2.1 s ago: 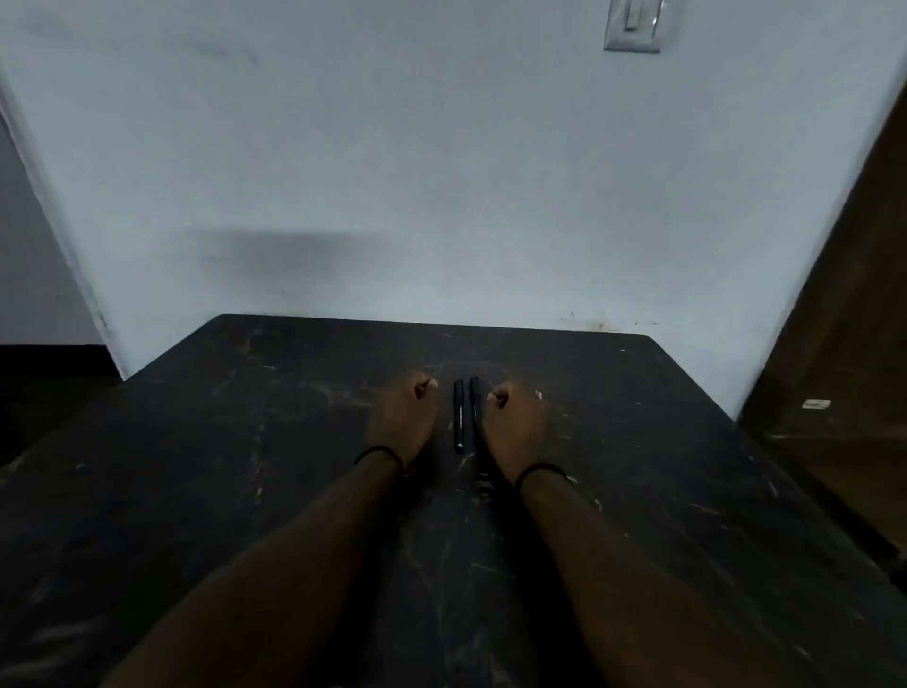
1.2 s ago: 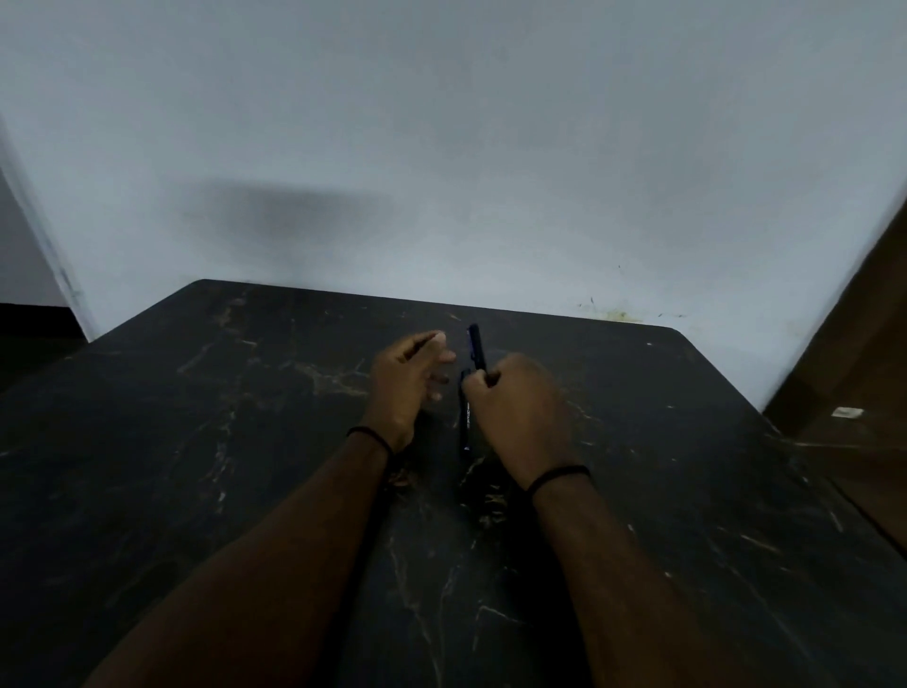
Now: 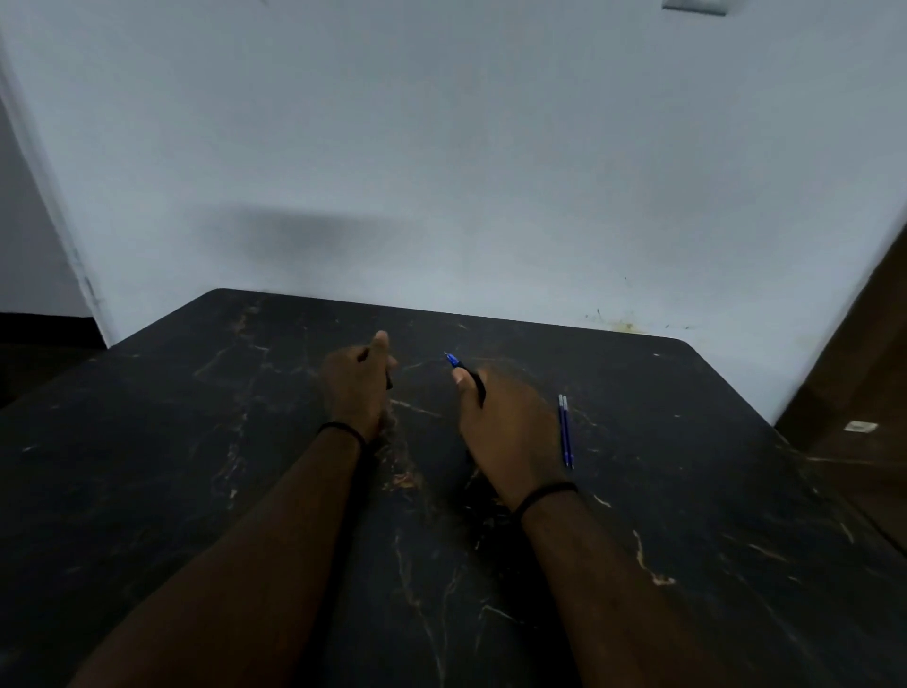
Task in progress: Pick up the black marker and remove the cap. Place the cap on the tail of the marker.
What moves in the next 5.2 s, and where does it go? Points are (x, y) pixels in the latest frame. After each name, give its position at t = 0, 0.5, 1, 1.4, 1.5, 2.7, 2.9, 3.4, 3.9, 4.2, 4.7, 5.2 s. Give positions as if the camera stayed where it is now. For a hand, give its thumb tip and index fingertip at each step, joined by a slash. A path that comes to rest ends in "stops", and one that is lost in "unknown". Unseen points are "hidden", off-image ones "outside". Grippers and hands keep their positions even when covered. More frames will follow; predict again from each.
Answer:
black pen (barrel): (475, 380) (493, 354) (456, 380) (454, 383) (451, 378) (470, 381) (469, 386) (471, 387) (479, 386) (481, 392) (500, 382) (510, 376)
black pen grip section with blue tip: (455, 362) (481, 329) (444, 344) (441, 341) (438, 338) (445, 352) (447, 355) (447, 356) (445, 353) (425, 344) hidden hidden
blue ink refill: hidden hidden hidden hidden hidden hidden hidden hidden hidden (452, 368) (475, 352) (486, 345)
left hand: (380, 335)/(394, 366) (393, 359)/(381, 367) (442, 340)/(473, 341) (444, 339)/(461, 344) (444, 340)/(456, 345) (449, 348)/(469, 350) (452, 350)/(471, 353) (454, 351)/(472, 354) (450, 349)/(468, 352) (428, 332)/(443, 343) (438, 355)/(413, 392) (444, 363)/(426, 376)
right hand: (464, 366)/(474, 396) (486, 355)/(482, 354) (458, 370)/(434, 385) (454, 366)/(446, 387) (452, 369)/(443, 388) (466, 372)/(449, 384) (456, 386)/(457, 382) (460, 391)/(461, 382) (463, 377)/(457, 388) (465, 377)/(460, 392) (485, 365)/(479, 375) (490, 357)/(480, 363)

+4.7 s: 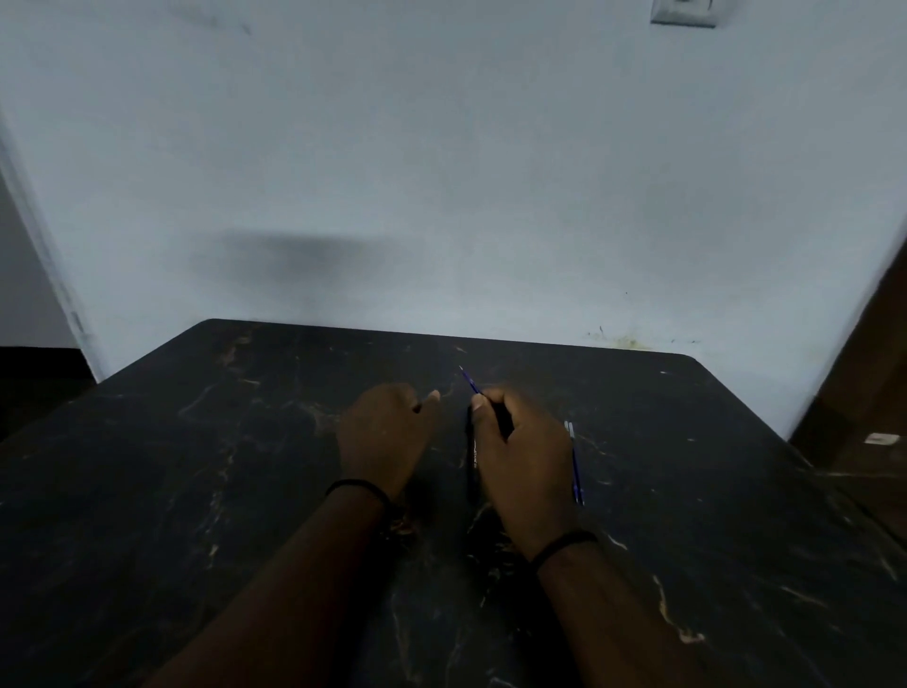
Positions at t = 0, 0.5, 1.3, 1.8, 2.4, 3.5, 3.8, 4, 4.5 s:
blue ink refill: (472, 384) (484, 376) (589, 343) (625, 408) (627, 429) (610, 452) (610, 451) hidden hidden
left hand: (434, 386)/(409, 427) (441, 394)/(422, 409) (515, 429)/(507, 428) (511, 424)/(498, 431) (505, 424)/(502, 423) (513, 425)/(508, 432) stops
right hand: (484, 398)/(478, 409) (489, 389)/(479, 395) (595, 331)/(586, 329) (614, 410)/(607, 397) (628, 431)/(631, 459) (618, 462)/(634, 466) (618, 457)/(633, 464) (598, 433)/(612, 460) (575, 451)/(585, 466)

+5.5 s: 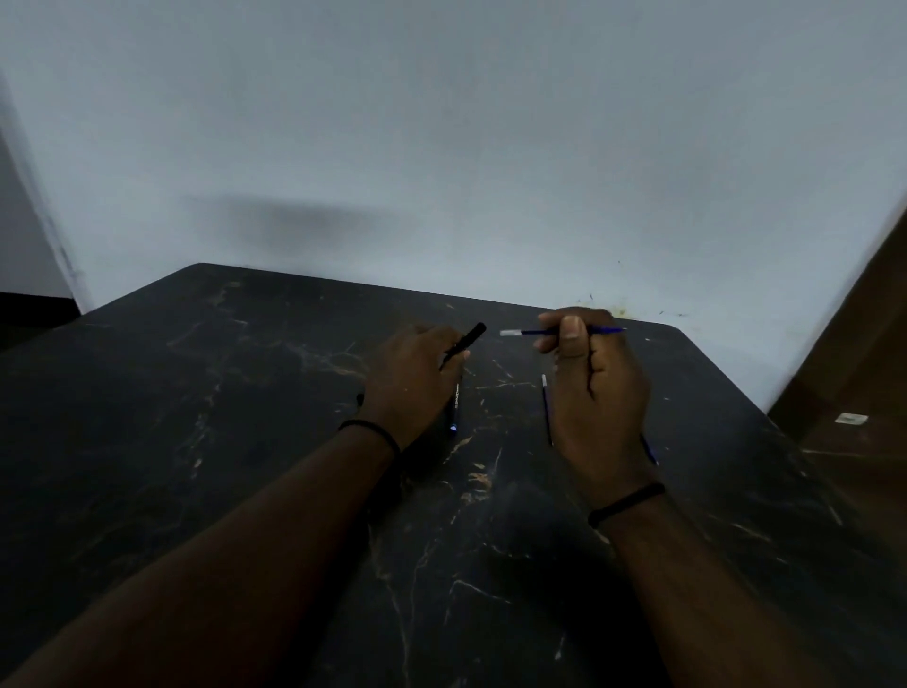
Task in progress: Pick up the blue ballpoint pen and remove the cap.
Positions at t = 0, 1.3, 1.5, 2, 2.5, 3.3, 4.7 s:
black pen (barrel): (462, 345) (490, 354) stops
blue ink refill: (648, 448) (662, 406) (610, 403) (567, 396) (567, 398) (609, 333) (584, 429)
blue ink refill: (563, 332) (515, 330) (513, 328) (513, 328) stops
left hand: (464, 349)/(460, 347) (489, 363)/(487, 360) (488, 361)/(486, 354) (490, 365)/(487, 356) (486, 363)/(485, 357) (488, 363)/(488, 353) (486, 364)/(483, 361)
right hand: (576, 319)/(545, 322) (657, 414)/(695, 417) (623, 405)/(626, 414) (569, 396)/(574, 408) (573, 405)/(586, 424) (602, 350)/(614, 354) (595, 353)/(602, 368)

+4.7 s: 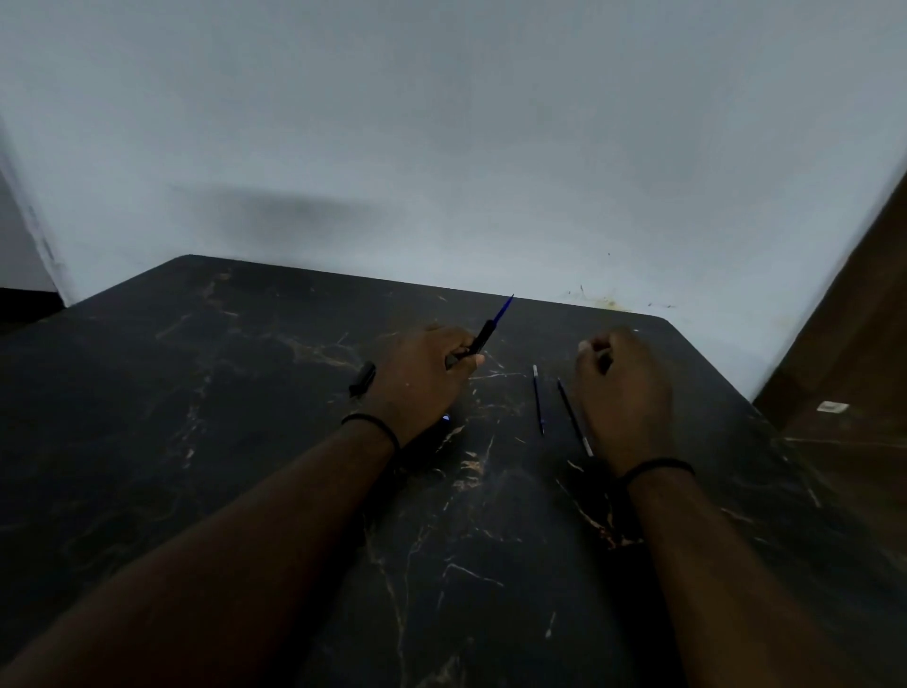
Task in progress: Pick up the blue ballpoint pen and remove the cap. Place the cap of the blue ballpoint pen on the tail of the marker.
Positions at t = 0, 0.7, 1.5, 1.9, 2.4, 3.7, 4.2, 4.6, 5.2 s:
black pen (barrel): (479, 340) (511, 353) (498, 385) (497, 385) (495, 387) (497, 385) (513, 377) (519, 369) (511, 373)
black pen grip section with blue tip: hidden hidden (438, 382) (432, 386) (422, 357) (440, 322) (461, 333) (476, 342) (476, 345)
blue ink refill: (502, 312) (523, 314) (502, 326) (502, 326) (498, 326) (462, 357) (483, 357) hidden hidden
left hand: (478, 354)/(475, 352) (510, 371)/(508, 377) (396, 339)/(362, 340) (433, 363)/(397, 374) (422, 350)/(396, 365) (430, 308)/(439, 321) (457, 320)/(458, 331) (472, 334)/(473, 342) (470, 337)/(473, 338)
right hand: (585, 343)/(591, 358) (509, 341)/(514, 336) (492, 356)/(495, 368) (492, 356)/(495, 369) (489, 357)/(493, 373) (472, 375)/(480, 393) (487, 369)/(494, 378) (492, 361)/(500, 366) (489, 374)/(501, 372)

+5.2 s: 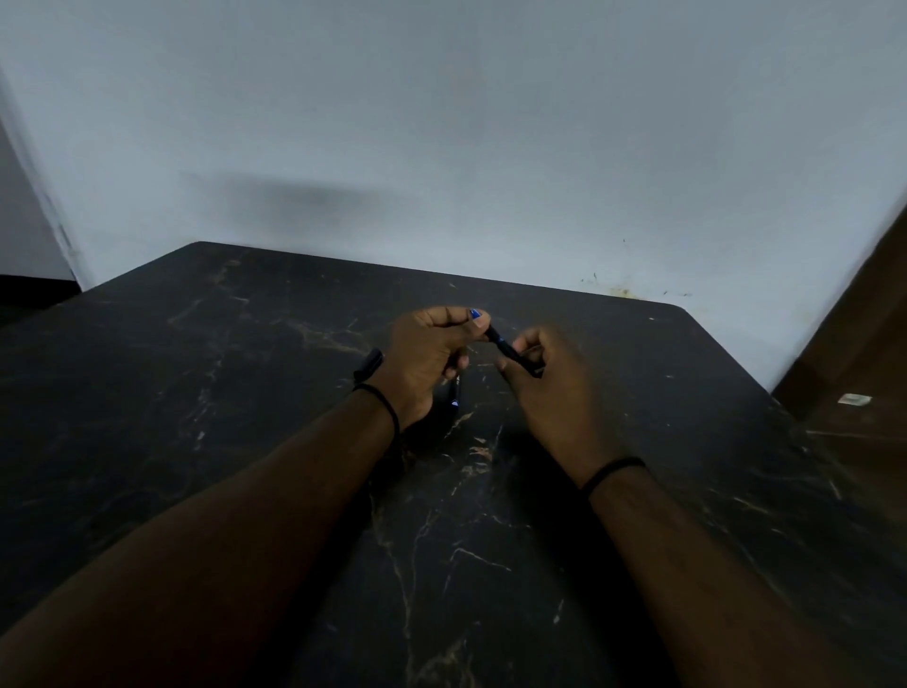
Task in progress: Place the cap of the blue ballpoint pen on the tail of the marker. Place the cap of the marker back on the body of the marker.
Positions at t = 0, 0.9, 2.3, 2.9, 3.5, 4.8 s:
black pen (barrel): (522, 359) (518, 356) (523, 356) (505, 351) (508, 353) (514, 352)
black pen cap: (368, 366) (368, 366) (368, 366) (387, 348) (405, 331) (479, 321)
left hand: (480, 323)/(483, 324) (477, 325)/(482, 322) (491, 319)/(493, 323) (436, 290)/(423, 336) (407, 293)/(399, 339) (480, 310)/(486, 324)
right hand: (499, 360)/(511, 358) (508, 347)/(503, 371) (503, 358)/(514, 366) (494, 347)/(484, 349) (493, 349)/(484, 355) (505, 343)/(510, 359)

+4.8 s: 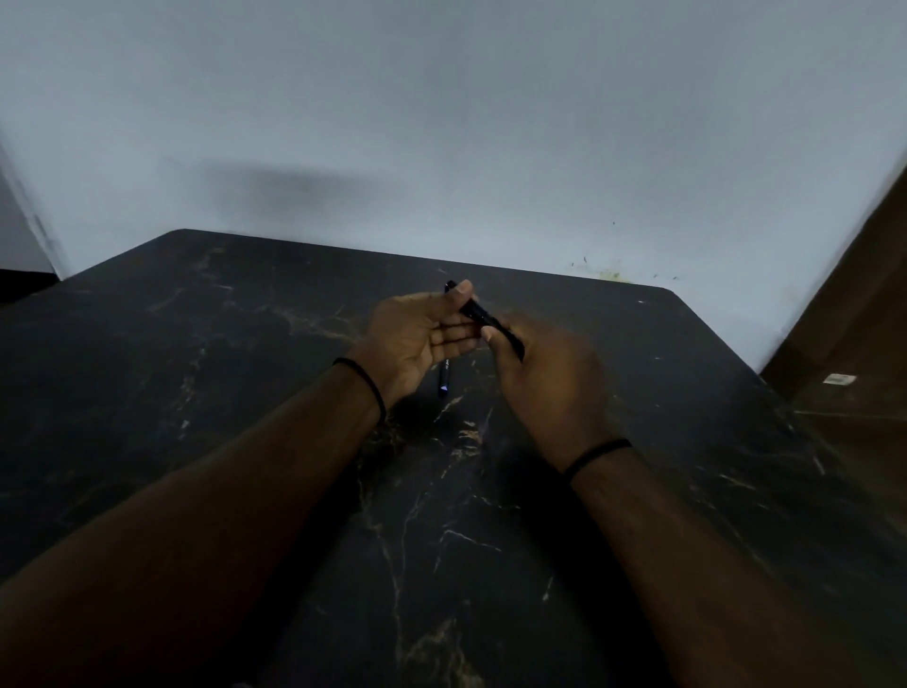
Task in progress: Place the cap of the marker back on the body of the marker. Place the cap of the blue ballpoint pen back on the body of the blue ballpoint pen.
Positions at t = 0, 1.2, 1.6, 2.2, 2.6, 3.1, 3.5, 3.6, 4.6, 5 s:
black pen (barrel): (499, 331) (458, 336) (492, 322) (486, 338) (451, 342) (462, 369) (462, 369) (462, 369) hidden hidden
black pen cap: (466, 304) (439, 300) (461, 293) (475, 322) (461, 331) (462, 333) hidden hidden hidden hidden
black pen (barrel): (444, 376) (444, 376) (444, 376) (400, 308) (370, 302) (425, 254) (521, 292) (535, 271) (444, 313) (466, 321)
black pen cap: (448, 330) (448, 330) (448, 330) (398, 302) (383, 298) (454, 231) (537, 252) (529, 247) (426, 302) (348, 290)
left hand: (468, 293)/(474, 307) (440, 287)/(449, 298) (425, 270)/(432, 316) (405, 312)/(391, 340) (392, 300)/(383, 329) (446, 282)/(435, 310) (502, 308)/(493, 328) (485, 283)/(483, 306) (420, 272)/(422, 318) (361, 286)/(372, 320)
right hand: (494, 326)/(499, 341) (477, 339)/(460, 359) (496, 334)/(503, 353) (483, 346)/(494, 374) (460, 343)/(479, 357) (528, 291)/(515, 321) (519, 281)/(515, 290) (521, 276)/(523, 278) (439, 312)/(465, 361) (452, 312)/(467, 359)

